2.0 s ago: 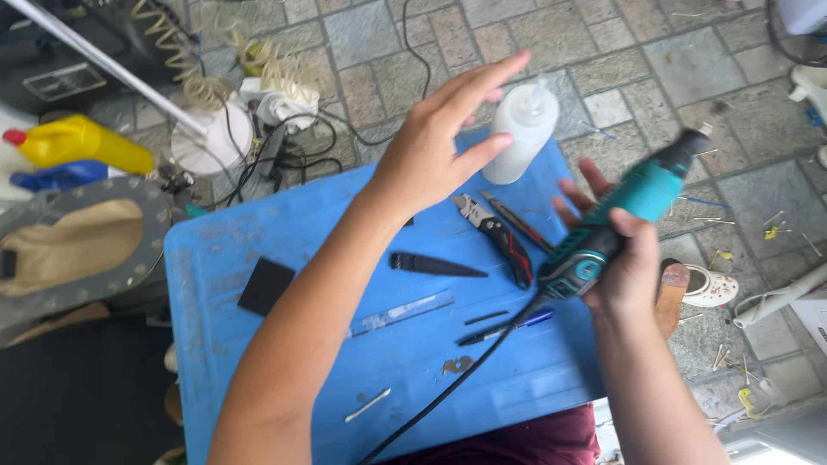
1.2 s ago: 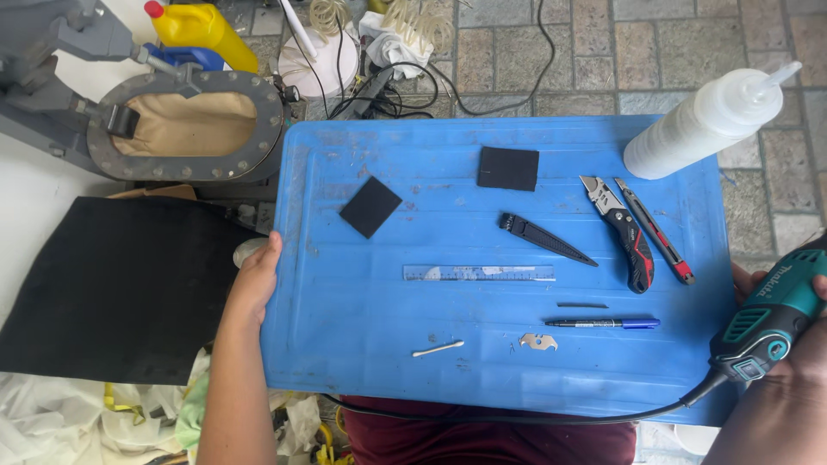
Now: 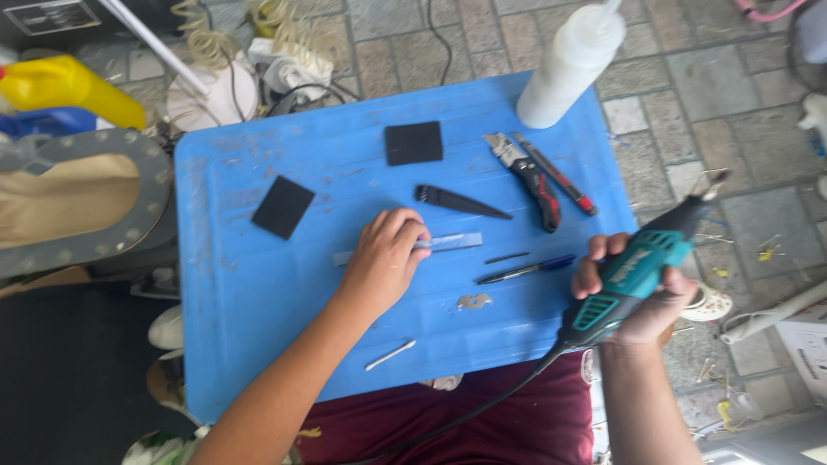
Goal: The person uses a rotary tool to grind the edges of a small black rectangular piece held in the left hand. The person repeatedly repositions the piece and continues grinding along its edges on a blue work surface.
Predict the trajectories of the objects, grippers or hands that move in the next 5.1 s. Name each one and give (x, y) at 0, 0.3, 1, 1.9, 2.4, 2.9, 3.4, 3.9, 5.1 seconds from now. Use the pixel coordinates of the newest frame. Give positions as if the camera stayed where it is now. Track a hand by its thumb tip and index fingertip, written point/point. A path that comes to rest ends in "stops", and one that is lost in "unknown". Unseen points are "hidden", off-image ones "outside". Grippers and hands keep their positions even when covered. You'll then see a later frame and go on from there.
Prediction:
teal rotary tool: (636, 271) (639, 270) (624, 263) (459, 215) (523, 262) (469, 276) (463, 272) (457, 279) (455, 278)
black rectangular piece: (283, 207) (283, 207) (283, 207) (283, 207) (340, 222) (373, 251) stops
clear plastic ruler: (426, 247) (479, 174) (440, 176) stops
blue marker pen: (526, 270) (526, 270) (544, 278) (556, 280) stops
left hand: (428, 252)/(425, 240) (464, 186)/(458, 179) (528, 279)/(525, 263) (436, 306)/(426, 284) (349, 224)/(335, 203) (376, 216)/(380, 232) (375, 217)/(378, 240) stops
right hand: (676, 272)/(614, 260) (681, 263)/(625, 251) (661, 256)/(612, 230) (446, 215)/(445, 188) (511, 298)/(503, 239) (457, 301)/(462, 244) (452, 295)/(459, 240) (451, 300)/(450, 244) (448, 305)/(450, 250)

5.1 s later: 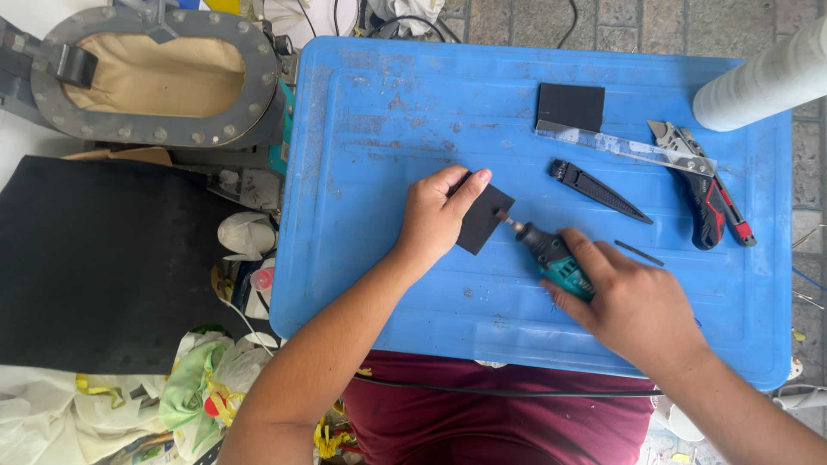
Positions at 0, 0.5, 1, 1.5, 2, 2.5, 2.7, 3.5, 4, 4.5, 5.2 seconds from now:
teal rotary tool: (563, 267) (550, 283) (546, 285) (565, 276) (622, 241) (582, 251) (574, 253) (569, 253) (562, 256) stops
right hand: (547, 294)/(565, 235) (541, 302)/(553, 241) (536, 309)/(546, 249) (548, 300)/(566, 241) (623, 200)/(598, 191) (548, 274)/(578, 225) (548, 274)/(575, 223) (546, 274)/(572, 225) (539, 278)/(565, 230) stops

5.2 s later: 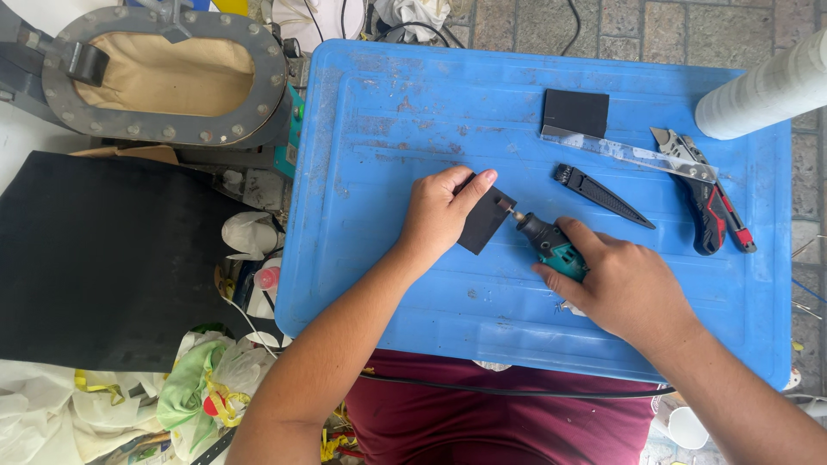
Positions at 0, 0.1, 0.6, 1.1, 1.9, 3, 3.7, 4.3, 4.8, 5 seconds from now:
teal rotary tool: (562, 256) (557, 262) (554, 263) (548, 267) (542, 277) (569, 256) (580, 254) (547, 282) (568, 252) (568, 251)
right hand: (540, 279)/(564, 233) (534, 283)/(559, 235) (534, 285)/(556, 237) (530, 289)/(551, 243) (523, 302)/(538, 249) (545, 277)/(569, 230) (554, 278)/(581, 226) (527, 302)/(546, 249) (547, 273)/(571, 226) (544, 270)/(570, 224)

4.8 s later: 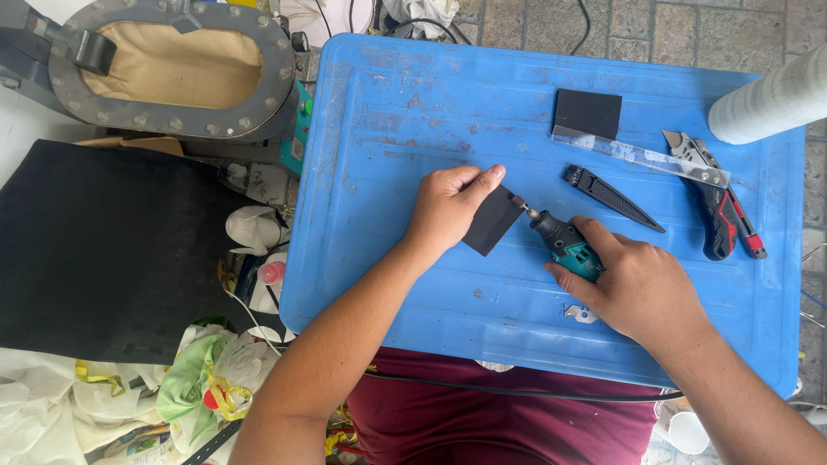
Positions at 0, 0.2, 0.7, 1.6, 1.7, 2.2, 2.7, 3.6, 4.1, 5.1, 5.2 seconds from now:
teal rotary tool: (575, 253) (575, 252) (570, 256) (557, 267) (552, 270) (549, 274) (551, 269) (541, 279) (561, 269) (582, 251) (579, 252)
left hand: (500, 171)/(483, 207) (501, 171)/(482, 207) (500, 172)/(484, 206) (500, 173)/(484, 204) (500, 171)/(483, 204) (499, 170)/(487, 202) (499, 171)/(488, 201) (496, 166)/(485, 197) (494, 165)/(488, 192) (491, 167)/(482, 199) (492, 166)/(479, 200)
right hand: (554, 274)/(578, 228) (551, 270)/(577, 226) (547, 278)/(571, 229) (536, 288)/(562, 239) (537, 287)/(559, 240) (531, 293)/(555, 246) (530, 291)/(554, 245) (528, 302)/(542, 247) (541, 291)/(563, 240) (559, 273)/(587, 225) (554, 272)/(581, 225)

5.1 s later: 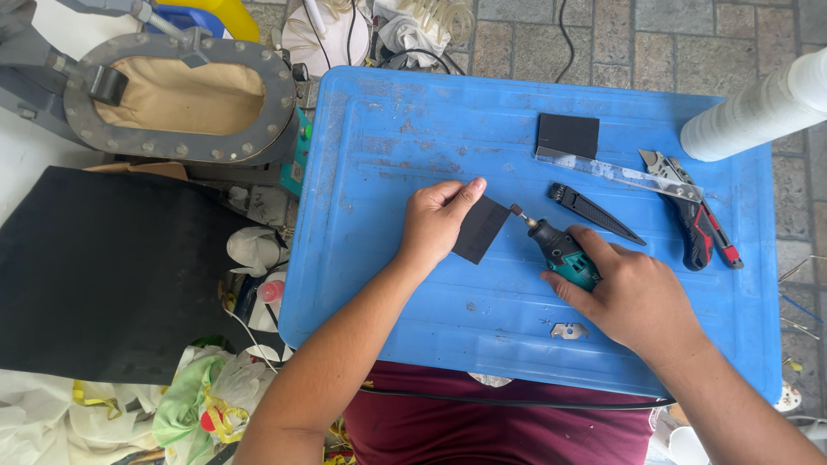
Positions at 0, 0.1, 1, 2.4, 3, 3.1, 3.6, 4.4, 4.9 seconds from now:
teal rotary tool: (571, 262) (568, 263) (556, 258) (548, 267) (559, 258) (559, 258) (550, 266) (540, 277) (538, 275)
right hand: (550, 284)/(575, 237) (545, 283)/(570, 237) (536, 277)/(561, 232) (529, 288)/(552, 241) (537, 279)/(563, 232) (537, 278)/(563, 231) (530, 286)/(553, 240) (520, 296)/(541, 247) (518, 298)/(540, 252)

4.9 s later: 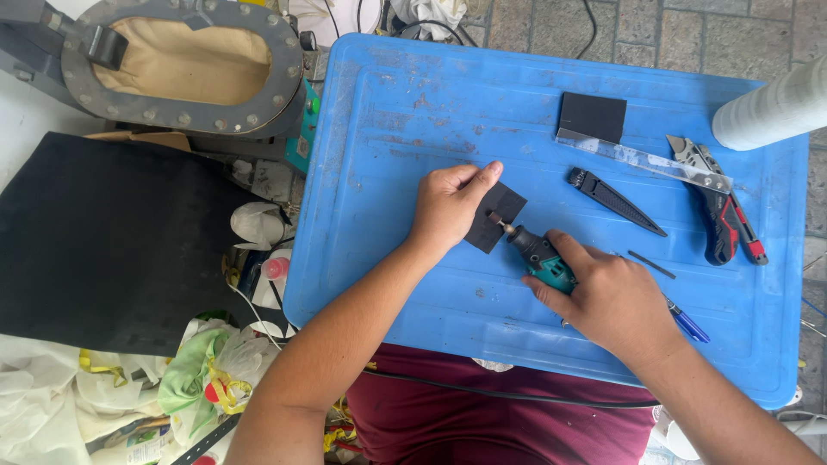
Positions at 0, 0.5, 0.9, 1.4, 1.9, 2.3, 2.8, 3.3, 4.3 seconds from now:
teal rotary tool: (549, 266) (538, 282) (536, 283) (552, 287) (560, 267) (558, 286) (573, 261) (582, 259) (654, 289)
black rectangular piece: (492, 216) (494, 215) (494, 214) (494, 211) (491, 214) (493, 215) (491, 214) (490, 215) (482, 196)
left hand: (498, 168)/(483, 204) (498, 166)/(485, 203) (495, 166)/(487, 199) (494, 163)/(482, 198) (493, 165)/(488, 197) (493, 164)/(488, 196) (495, 165)/(488, 197) (494, 167)/(486, 199) (475, 213)/(471, 161)
right hand: (528, 289)/(552, 242) (524, 302)/(540, 248) (520, 305)/(535, 252) (532, 308)/(552, 258) (538, 286)/(561, 239) (536, 306)/(554, 253) (550, 283)/(574, 237) (553, 282)/(581, 233) (620, 286)/(642, 248)

